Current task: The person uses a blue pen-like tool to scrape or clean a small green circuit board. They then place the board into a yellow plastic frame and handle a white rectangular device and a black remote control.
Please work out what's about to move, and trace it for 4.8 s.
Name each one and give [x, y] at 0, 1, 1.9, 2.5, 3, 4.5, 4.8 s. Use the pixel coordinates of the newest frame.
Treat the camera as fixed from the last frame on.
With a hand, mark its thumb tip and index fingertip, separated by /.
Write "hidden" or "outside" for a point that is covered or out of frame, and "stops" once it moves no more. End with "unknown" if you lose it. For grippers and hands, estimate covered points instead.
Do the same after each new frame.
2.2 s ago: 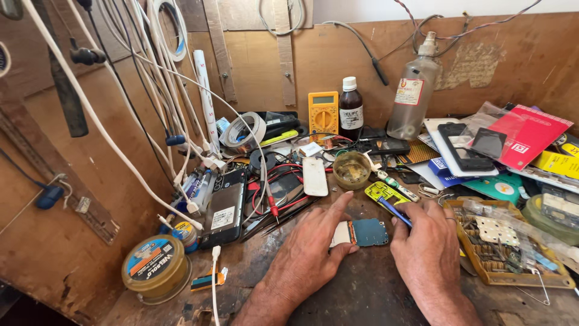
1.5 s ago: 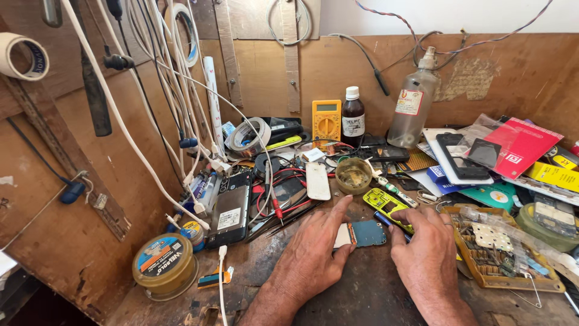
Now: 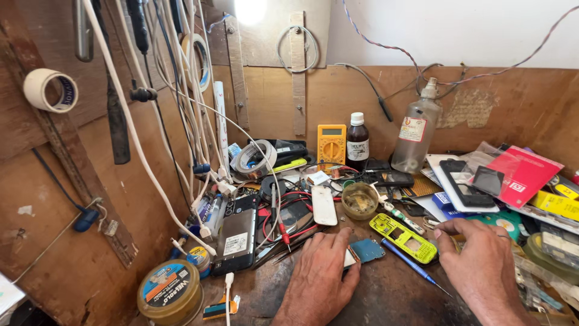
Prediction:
blue-green circuit board with screen: [363, 252] [361, 255] [363, 258] [358, 258] [364, 257] [357, 269] [337, 252]
left hand: [355, 268]/[346, 230] [357, 271]/[347, 237] [359, 275]/[341, 238] [357, 273]/[353, 213] [360, 274]/[350, 223] [360, 269]/[361, 256] [337, 238]/[332, 223]
right hand: [440, 234]/[443, 233] [385, 256]/[385, 247] [383, 259]/[387, 247] [374, 266]/[374, 249] [406, 255]/[396, 236] [374, 269]/[375, 242] [367, 266]/[365, 246]

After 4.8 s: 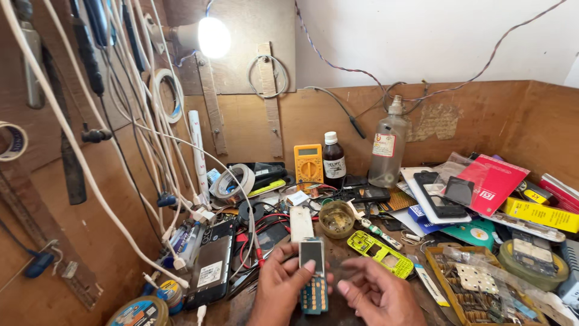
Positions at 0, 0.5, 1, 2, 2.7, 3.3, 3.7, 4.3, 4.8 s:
blue-green circuit board with screen: [313, 275] [329, 270] [344, 288] [348, 280] [356, 271] [347, 273] [350, 275] [350, 261] [342, 268]
left hand: [312, 261]/[308, 245] [320, 250]/[318, 232] [343, 272]/[344, 247] [348, 270]/[346, 250] [352, 272]/[350, 257] [345, 270]/[345, 263] [343, 268]/[341, 255] [363, 281]/[347, 253] [335, 262]/[344, 253]
right hand: [346, 287]/[344, 266] [354, 275]/[349, 267] [358, 274]/[351, 273] [369, 269]/[367, 257] [369, 271]/[370, 263] [363, 276]/[364, 263] [364, 283]/[368, 274] [367, 278]/[370, 269] [342, 288]/[346, 258]

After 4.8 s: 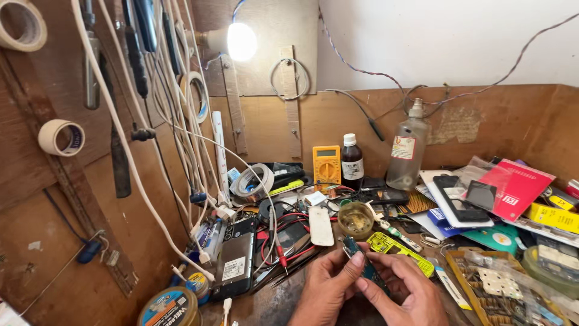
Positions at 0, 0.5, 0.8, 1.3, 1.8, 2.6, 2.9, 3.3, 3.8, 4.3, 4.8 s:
blue pen-like tool: hidden [405, 275] [405, 275] [414, 287] hidden hidden [350, 309] [293, 269] stops
blue-green circuit board with screen: [364, 264] [434, 257] [448, 259] [456, 259] [456, 261] [445, 260] stops
yellow plastic phone frame: [399, 253] [399, 253] [399, 253] [398, 251] [397, 259] [376, 254] [376, 254] [376, 254] [351, 245] [327, 254] [327, 254]
black phone front housing with keypad: hidden hidden hidden hidden [421, 264] [421, 264] [421, 264] [421, 264] [389, 270] [377, 255] [398, 239]
left hand: [357, 257]/[366, 250] [368, 265]/[369, 258] [382, 266]/[382, 256] [407, 291]/[396, 272] [422, 285]/[416, 258] outside [347, 321]/[338, 307] [365, 274]/[355, 260] [372, 268]/[365, 264] [373, 292]/[368, 285] [368, 256]/[365, 228]
right hand: [364, 283]/[367, 255] [420, 266]/[448, 249] [433, 265]/[460, 250] [438, 264]/[469, 257] [437, 266]/[469, 258] [429, 265]/[459, 252] stops

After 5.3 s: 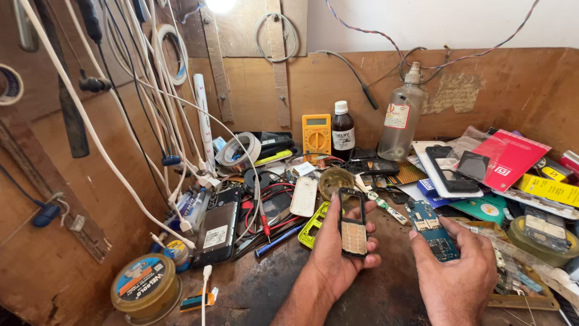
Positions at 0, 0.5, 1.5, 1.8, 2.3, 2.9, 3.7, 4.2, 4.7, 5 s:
blue-green circuit board with screen: [432, 231] [413, 229] [361, 234] [357, 234] [349, 234] [352, 233] [358, 236] [370, 228] [375, 219] [374, 232]
black phone front housing with keypad: [353, 224] [363, 235] [352, 240] [349, 243] [340, 242] [340, 241] [349, 245] [360, 238] [361, 226] [367, 234]
left hand: [333, 198]/[373, 205] [344, 217]/[349, 197] [339, 212]/[348, 199] [350, 218]/[343, 204] [348, 208]/[345, 205] [319, 204]/[339, 200] [348, 212]/[345, 206] [367, 224]/[363, 212] [379, 226]/[367, 212] [365, 229]/[368, 222]
right hand: [416, 237]/[446, 223] [398, 236]/[423, 215] [374, 233]/[379, 228] [391, 229]/[385, 228] [367, 239]/[371, 243] [346, 250]/[369, 229] [365, 239]/[368, 231] [379, 232]/[381, 227] [396, 212]/[394, 202] [384, 230]/[385, 220]

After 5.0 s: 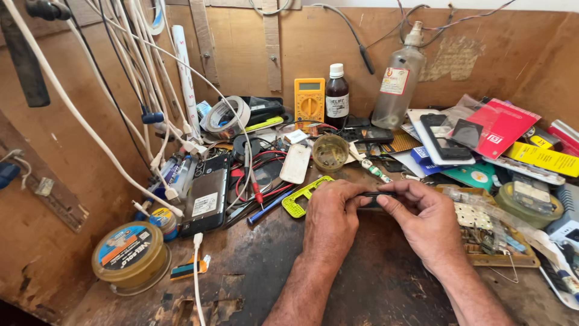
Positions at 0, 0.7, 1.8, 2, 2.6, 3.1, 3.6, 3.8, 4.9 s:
blue-green circuit board with screen: [372, 201] [380, 190] [373, 195] [373, 197] [269, 173] [258, 172] [261, 174] [286, 175] [317, 195]
yellow plastic phone frame: [305, 197] [305, 197] [305, 197] [305, 197] [305, 197] [308, 193] [318, 203] [337, 201] [348, 199]
left hand: [363, 198]/[366, 190] [359, 196]/[364, 182] [368, 210]/[367, 186] [369, 211]/[365, 186] [281, 178]/[265, 162] [266, 170]/[267, 172] [277, 173]/[271, 174] [304, 178]/[290, 173] [303, 173]/[322, 181]
right hand: [382, 200]/[382, 189] [386, 204]/[389, 184] [383, 204]/[381, 190] [388, 198]/[385, 185] [363, 214]/[366, 204] [296, 215]/[324, 176] [306, 227]/[340, 173] [322, 229]/[363, 166] [319, 229]/[373, 157]

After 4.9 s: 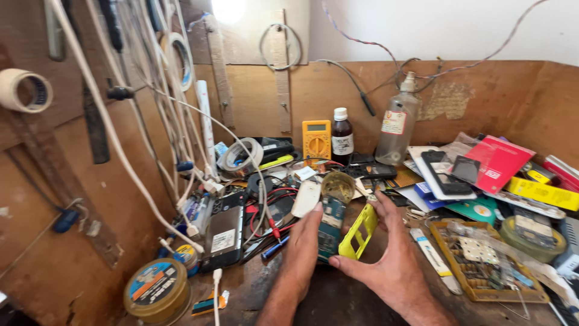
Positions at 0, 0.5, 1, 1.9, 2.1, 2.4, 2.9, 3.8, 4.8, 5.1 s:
yellow plastic phone frame: [358, 233] [332, 230] [342, 231] [355, 237] [355, 239] [355, 235] [344, 229] [362, 241] [360, 240] [350, 239]
left hand: [316, 208]/[333, 214] [316, 206]/[339, 214] [341, 222]/[345, 208] [357, 245]/[354, 226] [351, 239]/[353, 225] [362, 244]/[353, 225] [342, 218]/[354, 212] [353, 243]/[359, 231] [349, 241]/[350, 229] [347, 243]/[349, 232]
right hand: [333, 261]/[379, 193] [319, 265]/[345, 186] [336, 252]/[354, 198] [372, 236]/[371, 222] [372, 239]/[369, 224] [374, 234]/[374, 216] [345, 242]/[366, 195] [377, 245]/[374, 234] [363, 244]/[366, 231] [363, 243]/[365, 233]

